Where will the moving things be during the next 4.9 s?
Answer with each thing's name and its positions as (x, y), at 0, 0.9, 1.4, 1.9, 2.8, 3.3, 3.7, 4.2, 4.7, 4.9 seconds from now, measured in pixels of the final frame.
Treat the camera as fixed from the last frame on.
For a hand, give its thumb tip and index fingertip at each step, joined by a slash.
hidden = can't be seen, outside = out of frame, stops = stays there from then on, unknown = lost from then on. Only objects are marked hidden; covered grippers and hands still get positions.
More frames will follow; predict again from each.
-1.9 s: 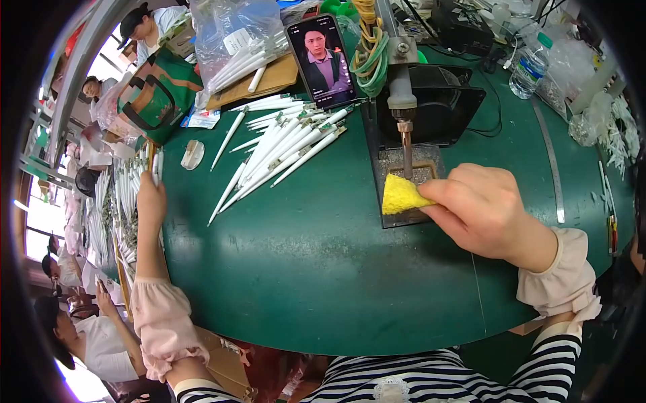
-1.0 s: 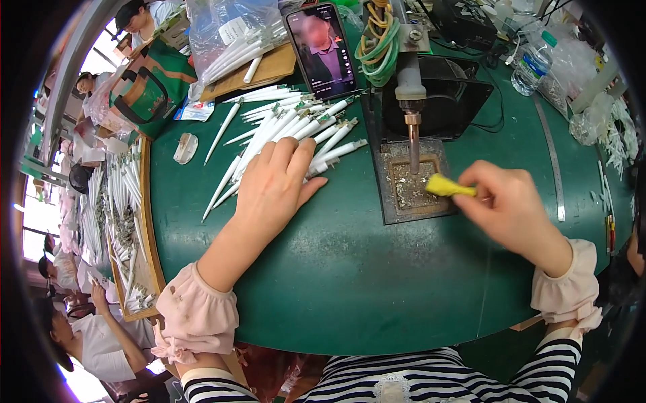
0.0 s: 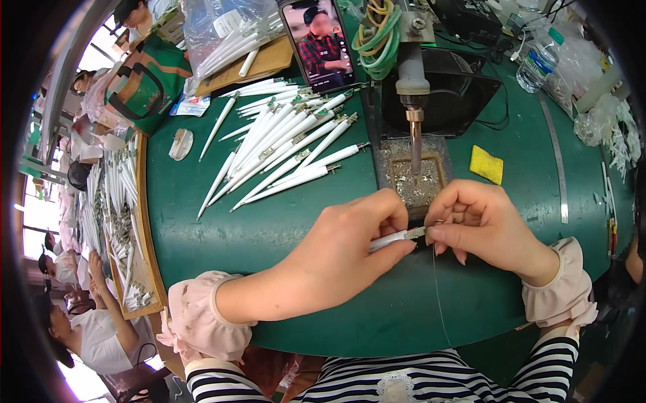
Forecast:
thin solder wire: (436, 277) (426, 271) (430, 271) (432, 268) (432, 245) (428, 243) (443, 242) (436, 252) stops
white pen with circuit board: (382, 242) (396, 239) (382, 239) (391, 219) (403, 189) (401, 186) (399, 187) (403, 190) (370, 218) (370, 219)
left hand: (406, 246)/(397, 229) (401, 250)/(398, 235) (397, 248)/(395, 231) (398, 230)/(394, 213) (405, 193)/(402, 183) (406, 191)/(401, 177) (403, 191)/(398, 179) (403, 193)/(399, 191) (403, 185)/(401, 182) (402, 185)/(403, 183)
right hand: (437, 233)/(432, 222) (433, 241)/(425, 226) (433, 241)/(428, 223) (430, 233)/(426, 224) (435, 194)/(444, 187) (434, 191)/(443, 182) (445, 180)/(448, 181) (436, 205)/(437, 191) (442, 189)/(440, 183) (442, 189)/(440, 183)

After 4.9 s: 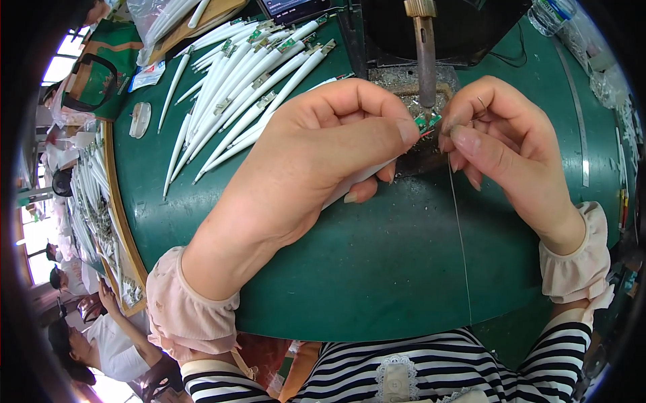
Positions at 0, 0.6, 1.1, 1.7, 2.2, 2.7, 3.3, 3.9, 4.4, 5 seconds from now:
thin solder wire: (459, 224) (464, 234) (467, 246) (467, 237) (473, 229) (461, 224) (455, 223) (471, 221) (468, 230) (436, 240)
white pen with circuit board: (358, 178) (360, 191) (358, 212) (400, 168) (387, 168) (364, 154) (361, 153) (372, 184) (360, 222) (360, 222)
white pen with circuit board: (234, 149) (234, 149) (234, 149) (234, 149) (234, 149) (234, 149) (234, 149) (234, 149) (285, 169) (376, 206)
left hand: (403, 128)/(403, 125) (402, 150)/(407, 142) (413, 178)/(413, 168) (406, 186)/(403, 170) (412, 180)/(404, 160) (397, 156)/(395, 138) (396, 152)/(398, 132) (399, 188)/(397, 179) (310, 131)/(308, 113) (391, 214)/(388, 186)
right hand: (462, 134)/(457, 125) (453, 161)/(458, 145) (447, 184)/(453, 166) (464, 175)/(466, 153) (477, 147)/(482, 135) (467, 140)/(470, 135) (465, 135)/(470, 126) (471, 132)/(473, 128) (454, 142)/(461, 146) (444, 191)/(434, 170)

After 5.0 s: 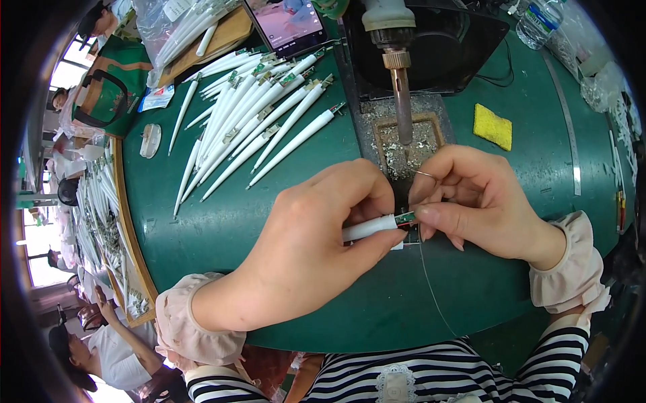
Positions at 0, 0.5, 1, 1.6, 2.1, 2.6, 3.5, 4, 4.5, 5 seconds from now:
thin solder wire: (422, 257) (422, 252) (424, 249) (436, 242) (434, 242) (431, 241) (436, 240) (452, 240) (447, 251) (430, 255)
white pen with circuit board: (363, 230) (374, 219) (365, 225) (393, 165) (388, 169) (388, 160) (387, 168) (381, 231) (339, 227) (339, 227)
white pen with circuit board: (296, 142) (296, 142) (296, 142) (296, 142) (296, 142) (296, 142) (296, 142) (296, 142) (323, 123) (365, 225)
left hand: (382, 235)/(379, 210) (396, 232)/(393, 210) (391, 230)/(391, 214) (392, 178)/(385, 166) (395, 180)/(385, 165) (384, 160)/(380, 159) (394, 171)/(386, 169) (395, 234)/(394, 221) (326, 130)/(320, 117) (387, 232)/(388, 206)
right hand: (427, 213)/(419, 195) (429, 214)/(423, 186) (429, 211)/(426, 180) (445, 166)/(449, 160) (446, 164)/(449, 154) (439, 162)/(441, 153) (455, 151)/(455, 148) (462, 150)/(462, 150) (442, 169)/(449, 166) (429, 204)/(424, 185)

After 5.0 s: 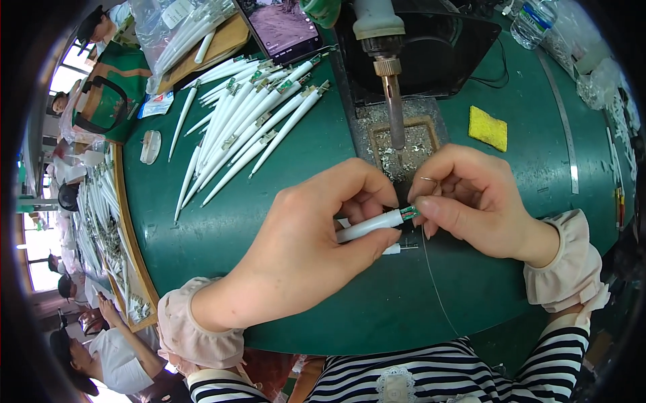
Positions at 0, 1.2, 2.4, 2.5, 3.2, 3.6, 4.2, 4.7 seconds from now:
thin solder wire: (426, 257) (427, 250) (430, 246) (429, 245) (449, 253) (454, 262) (433, 246) (430, 243)
white pen with circuit board: (361, 229) (362, 221) (392, 168) (392, 169) (356, 205) (389, 198) (388, 171) (390, 161)
left hand: (383, 235)/(384, 210) (387, 222)/(385, 204) (394, 178)/(386, 170) (394, 177)/(386, 168) (387, 200)/(387, 186) (399, 214)/(395, 193) (384, 177)/(384, 173) (385, 167)/(383, 164)
right hand: (425, 207)/(419, 188) (422, 206)/(421, 185) (432, 168)/(439, 158) (432, 168)/(439, 158) (426, 186)/(422, 163) (422, 204)/(426, 194) (439, 170)/(440, 160) (430, 165)/(434, 152)

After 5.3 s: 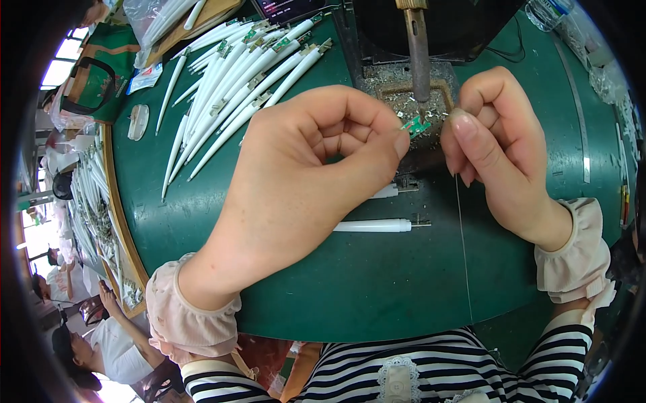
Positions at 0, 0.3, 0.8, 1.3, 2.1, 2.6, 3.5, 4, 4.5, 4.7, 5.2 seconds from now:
thin solder wire: (460, 217) (463, 216) (466, 223) (463, 232) (436, 230) (447, 226) (446, 221) (442, 218) (443, 217) (466, 211) (471, 213)
white pen with circuit board: (404, 130) (365, 183) (355, 199) (347, 213) stops
white pen with circuit board: (286, 85) (286, 85) (286, 85) (318, 103) (358, 190) (353, 167) (352, 158) (404, 119) (400, 121) (397, 127) (378, 206)
left hand: (396, 139)/(394, 133) (394, 176)/(394, 156) (386, 211)/(392, 186) (329, 108)/(318, 96) (398, 191)/(398, 174) (392, 161)/(391, 148) (391, 145)/(393, 129) (399, 127)/(393, 123) (401, 125)/(394, 120) (397, 129)/(389, 127) (396, 206)/(394, 197)
right hand: (466, 119)/(467, 117) (467, 122)/(469, 118) (459, 132)/(466, 132) (441, 154)/(451, 142) (442, 169)/(433, 141) (454, 145)/(463, 141) (457, 130)/(464, 121) (454, 128)/(455, 120) (461, 119)/(461, 116) (472, 97)/(467, 109) (472, 103)/(470, 112)

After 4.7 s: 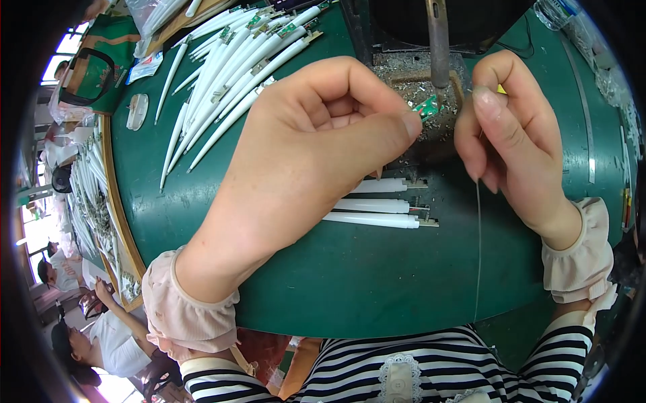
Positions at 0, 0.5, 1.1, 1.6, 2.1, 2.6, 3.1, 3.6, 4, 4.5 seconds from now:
thin solder wire: (479, 207) (484, 209) (484, 216) (453, 226) (452, 219) (458, 218) (457, 217) (464, 218) stops
white pen with circuit board: (414, 114) (387, 199) (355, 193) stops
white pen with circuit board: (228, 121) (228, 121) (266, 76) (402, 168) (398, 164) (446, 160) (427, 151) (444, 116) (445, 113) (438, 128)
left hand: (410, 117)/(401, 115) (405, 200)/(404, 190) (265, 106)/(257, 89) (377, 176)/(379, 162) (398, 189)/(398, 154) (420, 179)/(412, 155) (418, 166)/(412, 156) (412, 116)/(412, 125) (416, 112)/(410, 122) (412, 126)/(411, 134)
right hand: (489, 88)/(482, 100) (488, 94)/(484, 103) (476, 109)/(477, 117) (454, 157)/(452, 134) (453, 155)/(452, 141) (458, 158)/(460, 141) (477, 135)/(463, 126) (469, 122)/(472, 122) (472, 115)/(474, 115) (461, 126)/(452, 103)

